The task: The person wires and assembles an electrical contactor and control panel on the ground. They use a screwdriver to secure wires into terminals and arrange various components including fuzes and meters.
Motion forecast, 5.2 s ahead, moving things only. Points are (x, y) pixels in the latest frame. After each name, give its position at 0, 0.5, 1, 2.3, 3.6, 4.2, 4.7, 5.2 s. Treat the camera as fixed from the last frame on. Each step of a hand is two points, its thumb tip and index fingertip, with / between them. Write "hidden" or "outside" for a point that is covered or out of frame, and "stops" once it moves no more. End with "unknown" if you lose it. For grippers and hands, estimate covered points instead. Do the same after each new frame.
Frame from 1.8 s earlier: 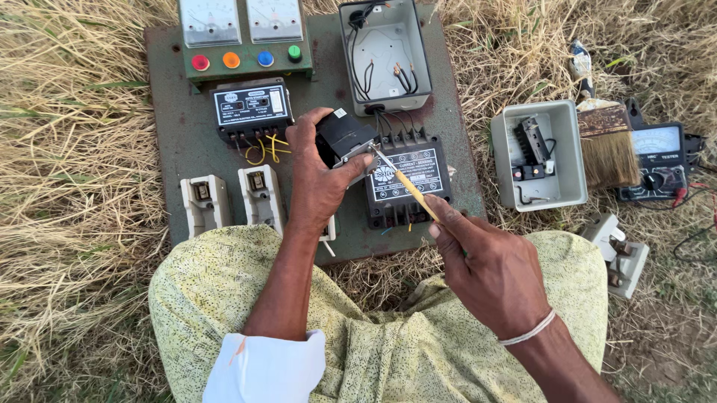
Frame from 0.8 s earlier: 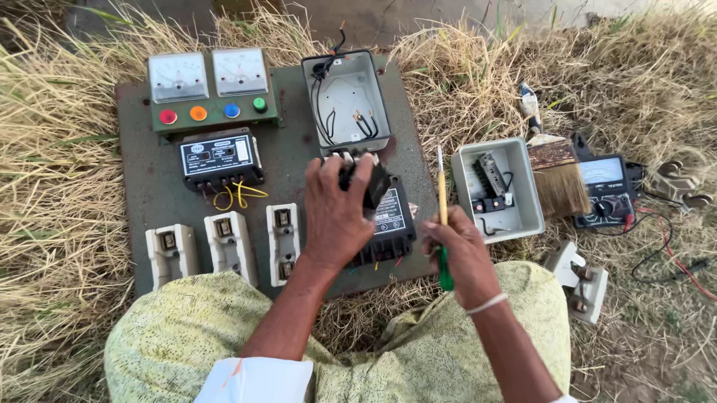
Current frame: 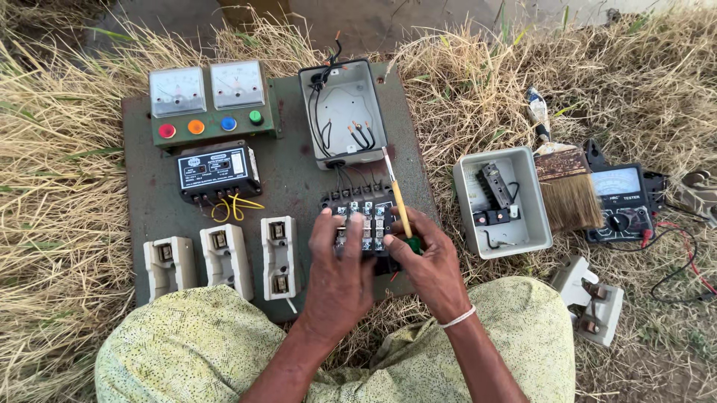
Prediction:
black contactor cover: (494, 186) (494, 186) (494, 186) (494, 186) (459, 185) (357, 221) (360, 221) (365, 218)
left hand: (372, 258)/(357, 219) (344, 219)/(341, 200) (360, 226)/(343, 206) (366, 258)/(346, 199) (365, 254)/(339, 192) (358, 245)/(350, 201) (351, 241)/(345, 203) (351, 231)/(346, 202)
right hand: (386, 241)/(394, 211) (368, 228)/(392, 212) (364, 228)/(385, 216) (418, 223)/(411, 202) (445, 198)/(457, 166) (369, 237)/(361, 200) (374, 240)/(373, 201) (374, 236)/(374, 198)

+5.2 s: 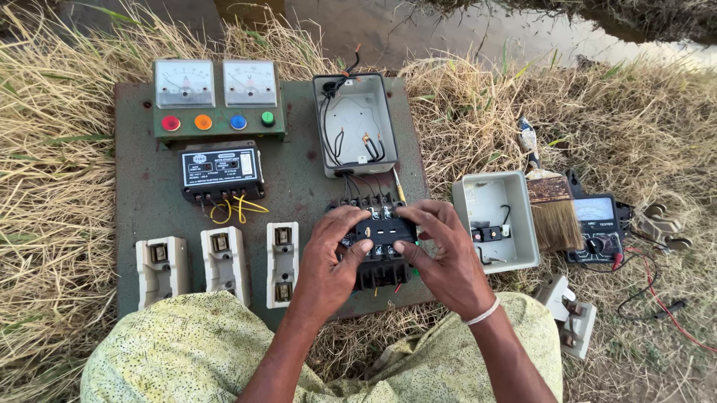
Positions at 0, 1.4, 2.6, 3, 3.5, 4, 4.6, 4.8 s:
small metal strip with screw: hidden hidden hidden (501, 209) (522, 216) (467, 273) (375, 273) (372, 265)
left hand: (372, 243)/(368, 213) (480, 259)/(478, 245) (473, 243)/(471, 227) (494, 216)/(487, 205) (521, 214)/(516, 216) (465, 267)/(454, 278) (373, 273)/(364, 267) (374, 258)/(372, 236)
right hand: (396, 249)/(398, 212) (492, 224)/(490, 213) (492, 225)/(483, 219) (517, 211)/(517, 200) (529, 217)/(532, 205) (469, 267)/(470, 262) (380, 280)/(373, 268) (380, 266)/(371, 258)

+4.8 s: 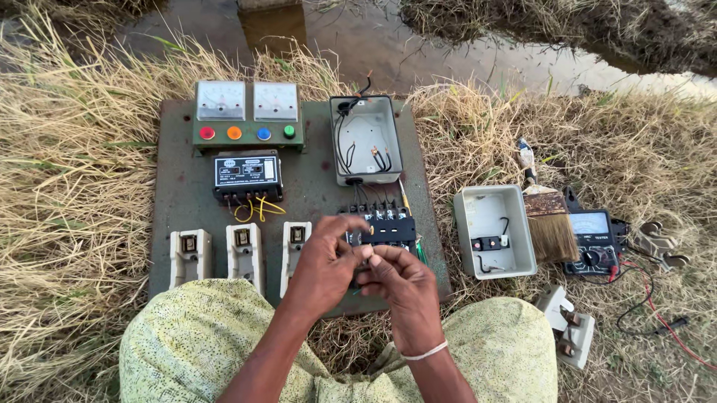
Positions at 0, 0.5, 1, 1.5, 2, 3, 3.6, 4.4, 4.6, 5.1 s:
small metal strip with screw: (369, 257) (369, 246) (365, 255) (371, 246) (375, 246) (388, 226) (379, 210) (378, 217) (378, 218) (380, 223)
left hand: (370, 251)/(369, 232) (353, 245)/(354, 208) (359, 251)/(356, 245) (365, 248)/(361, 250) (370, 254)/(368, 253) (365, 222)/(366, 224) (369, 219)/(366, 227) (368, 226)/(362, 220) (368, 236)/(370, 224) (365, 233)/(365, 224)
right hand: (375, 259)/(368, 252) (375, 254)/(372, 246) (374, 258)/(366, 252) (383, 242)/(376, 237) (374, 260)/(373, 252) (393, 220)/(375, 213) (382, 214)/(373, 204) (383, 219)/(373, 208) stops

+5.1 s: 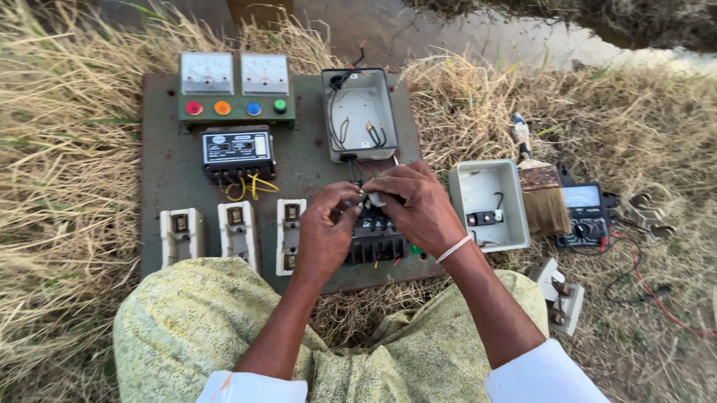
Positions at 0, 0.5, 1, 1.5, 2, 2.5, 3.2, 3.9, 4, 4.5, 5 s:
green-handled screwdriver: (416, 249) (412, 208) (429, 195) (484, 171) (429, 168) (420, 162) (392, 171) (372, 177) (373, 170) (378, 179) (373, 178)
small metal strip with screw: (373, 199) (371, 215) (371, 198) (366, 202) (366, 170) (367, 173) (363, 191) (370, 169) stops
left hand: (358, 209)/(358, 200) (363, 214)/(360, 201) (370, 202)/(361, 195) (366, 196)/(360, 198) (356, 214)/(356, 201) (360, 215)/(359, 201) stops
right hand: (378, 200)/(369, 187) (420, 236)/(424, 217) (445, 216)/(447, 214) (538, 134)/(538, 143) (414, 166)/(437, 142) (387, 177)/(386, 171) (367, 188)/(361, 178) (353, 196)/(357, 186) (351, 190)/(359, 178) (354, 197)/(360, 186) (356, 196)/(367, 182)

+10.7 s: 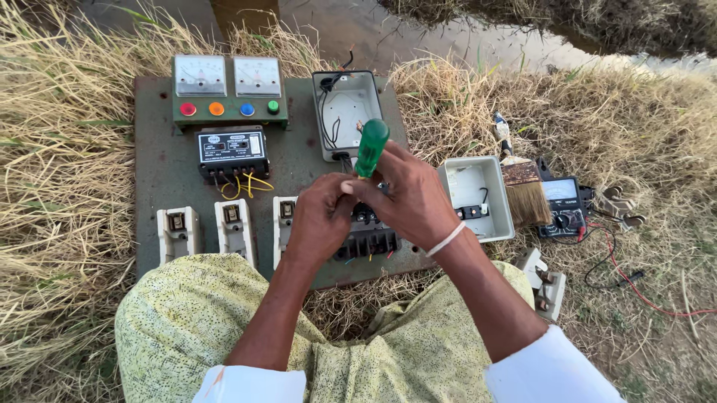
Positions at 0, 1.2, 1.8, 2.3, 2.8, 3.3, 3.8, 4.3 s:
green-handled screwdriver: (364, 171) (366, 172) (362, 173) (357, 170) (367, 169) (365, 171) (431, 179) (446, 196)
small metal strip with screw: (347, 167) (348, 163) (347, 167) (354, 160) (360, 153) (362, 151) (357, 168) (357, 168)
left hand: (353, 192)/(359, 174) (352, 194)/(360, 166) (353, 194)/(362, 183) (350, 194)/(357, 183) (356, 190)/(360, 184) (362, 195)/(369, 182) (422, 226)/(420, 230) (440, 242)/(436, 245)
right hand: (350, 188)/(366, 173) (356, 186)/(355, 175) (349, 187)/(366, 175) (352, 183)/(365, 170) (361, 183)/(377, 166) (363, 183)/(381, 162) (477, 186)/(473, 187) (459, 200)/(463, 199)

